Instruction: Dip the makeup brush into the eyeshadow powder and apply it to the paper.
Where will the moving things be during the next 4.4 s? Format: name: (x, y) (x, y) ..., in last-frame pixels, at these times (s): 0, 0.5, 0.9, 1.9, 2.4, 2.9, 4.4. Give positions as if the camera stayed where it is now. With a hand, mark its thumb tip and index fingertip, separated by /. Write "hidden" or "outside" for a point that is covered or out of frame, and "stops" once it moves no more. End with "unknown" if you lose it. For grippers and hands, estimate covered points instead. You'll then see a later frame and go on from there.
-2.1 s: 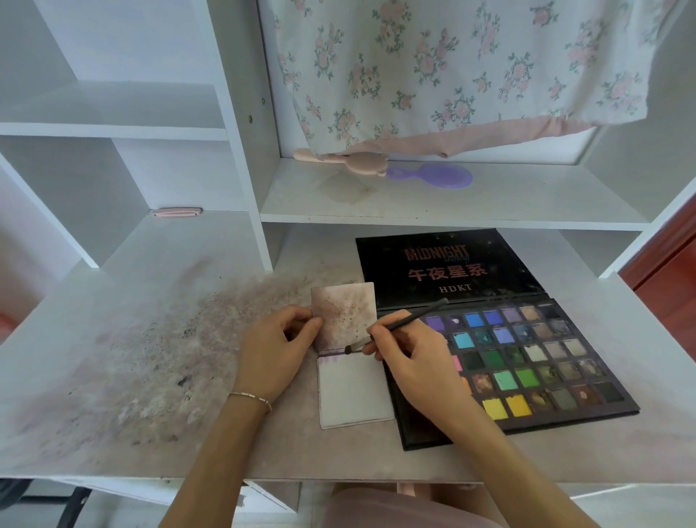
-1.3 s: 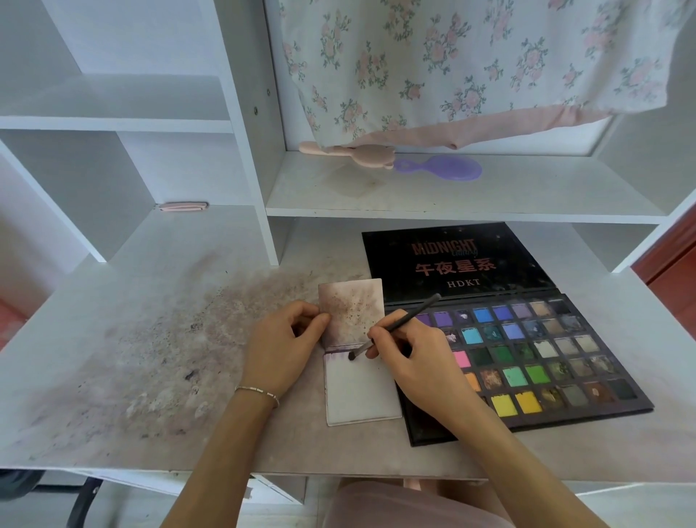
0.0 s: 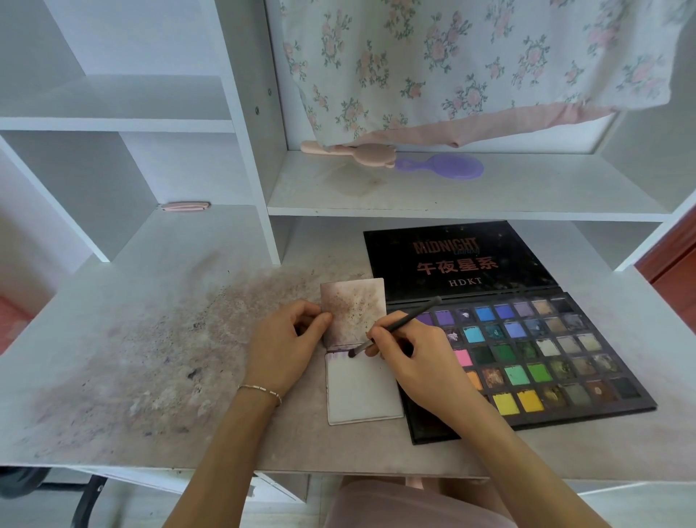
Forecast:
black-handled makeup brush: (395, 326) (403, 318) (482, 300) (526, 286) (535, 284) (409, 317) (404, 322)
right hand: (368, 327)/(365, 332) (377, 319)/(371, 322) (457, 295)/(442, 299) (502, 291)/(497, 294) (507, 289)/(501, 293) (381, 321)/(385, 325) (378, 324)/(380, 329)

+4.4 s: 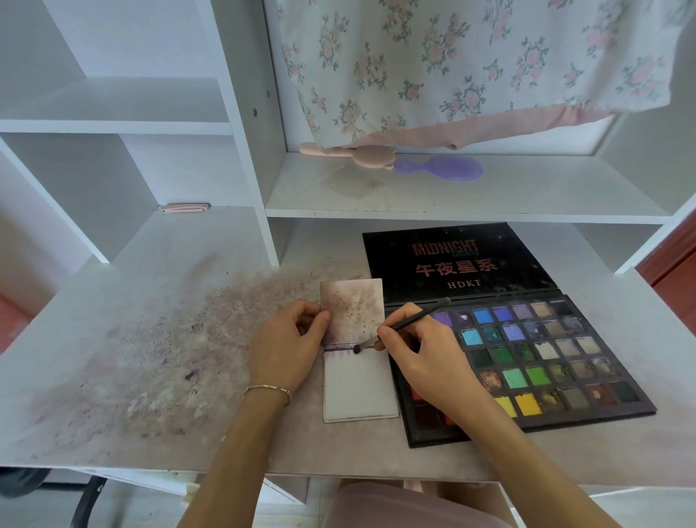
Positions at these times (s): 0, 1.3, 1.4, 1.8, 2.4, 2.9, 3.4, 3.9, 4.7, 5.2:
black-handled makeup brush: (401, 324) (453, 307) (475, 304) (577, 312) (559, 312) (560, 312) (449, 328) (413, 333) stops
right hand: (375, 326)/(378, 331) (424, 305)/(413, 299) (452, 302)/(442, 296) (541, 304)/(535, 301) (528, 312)/(525, 310) (528, 311)/(526, 308) (419, 327)/(412, 330) (387, 334)/(386, 336) stops

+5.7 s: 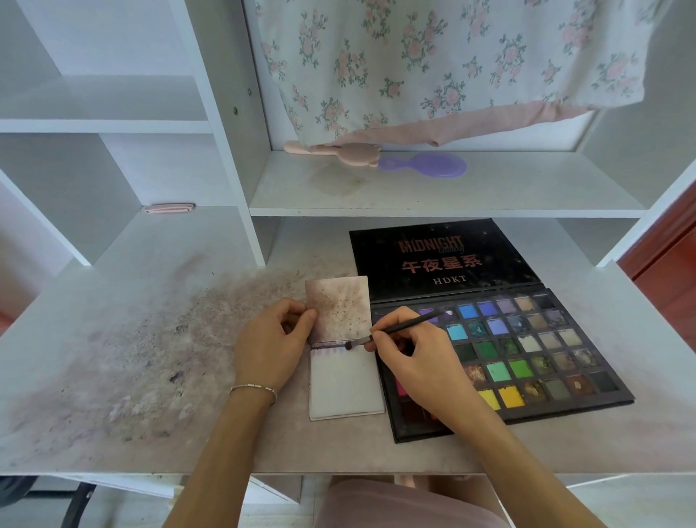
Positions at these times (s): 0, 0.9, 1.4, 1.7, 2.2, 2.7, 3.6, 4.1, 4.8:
black-handled makeup brush: (395, 328) (571, 289) (556, 287) (555, 288) (559, 287) (433, 315) (398, 328) stops
right hand: (371, 331)/(370, 331) (540, 285)/(528, 287) (527, 289)/(522, 293) (526, 290)/(523, 294) (531, 289)/(527, 292) (412, 317)/(408, 320) (373, 332)/(372, 335) stops

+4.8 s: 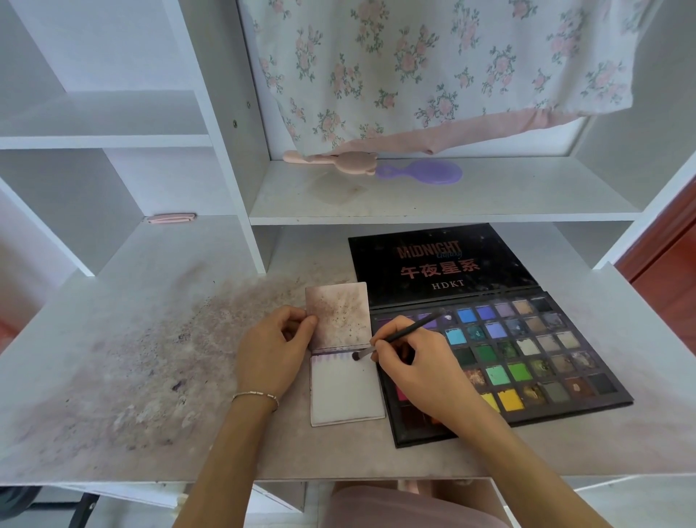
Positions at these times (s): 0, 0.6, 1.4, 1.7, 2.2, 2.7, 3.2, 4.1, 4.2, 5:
black-handled makeup brush: (397, 334) (410, 323) (590, 292) (575, 292) (573, 292) (574, 292) (525, 296) (405, 333) stops
right hand: (372, 339)/(370, 343) (383, 326)/(377, 326) (561, 291)/(549, 292) (549, 291)/(540, 293) (543, 293)/(535, 297) (543, 292)/(538, 297) (487, 302)/(487, 299) (381, 336)/(381, 339) stops

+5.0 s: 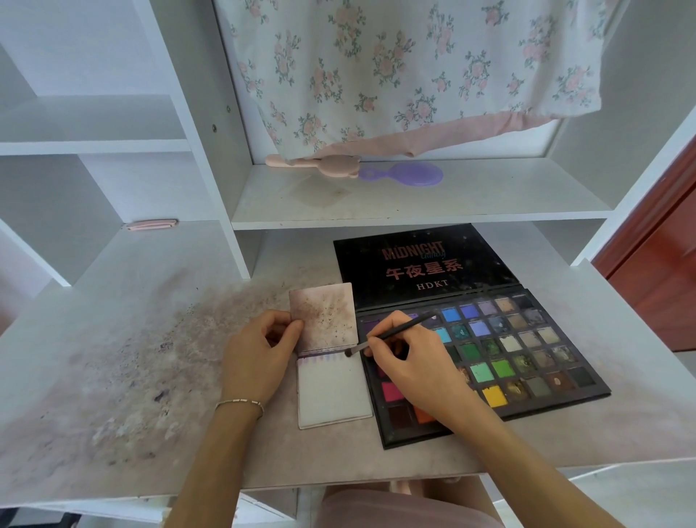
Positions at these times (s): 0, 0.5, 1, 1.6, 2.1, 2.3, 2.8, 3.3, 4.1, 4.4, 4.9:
black-handled makeup brush: (390, 333) (390, 336) (454, 306) (593, 289) (572, 289) (570, 290) (514, 295) (394, 332) (395, 333) (393, 334) (404, 326)
right hand: (367, 337)/(365, 341) (365, 340)/(365, 343) (427, 309)/(417, 305) (569, 286)/(553, 284) (552, 287)/(540, 292) (549, 288)/(537, 293) (478, 296)/(478, 298) (371, 332)/(374, 337) (371, 332)/(374, 341) (370, 333)/(373, 343) (375, 325)/(374, 327)

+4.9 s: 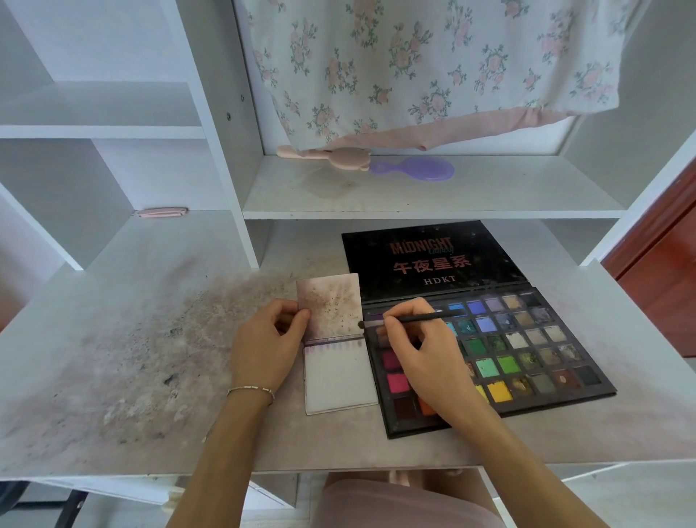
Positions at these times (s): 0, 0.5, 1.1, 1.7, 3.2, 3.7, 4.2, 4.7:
black-handled makeup brush: (411, 319) (452, 318) (433, 322) (433, 322) (352, 344) (352, 343) (371, 330) (468, 295)
right hand: (382, 318)/(381, 319) (427, 315)/(419, 318) (409, 323)/(407, 331) (407, 323)/(405, 330) (330, 348)/(325, 347) (330, 347)/(325, 347) (349, 333)/(338, 329) (442, 298)/(431, 306)

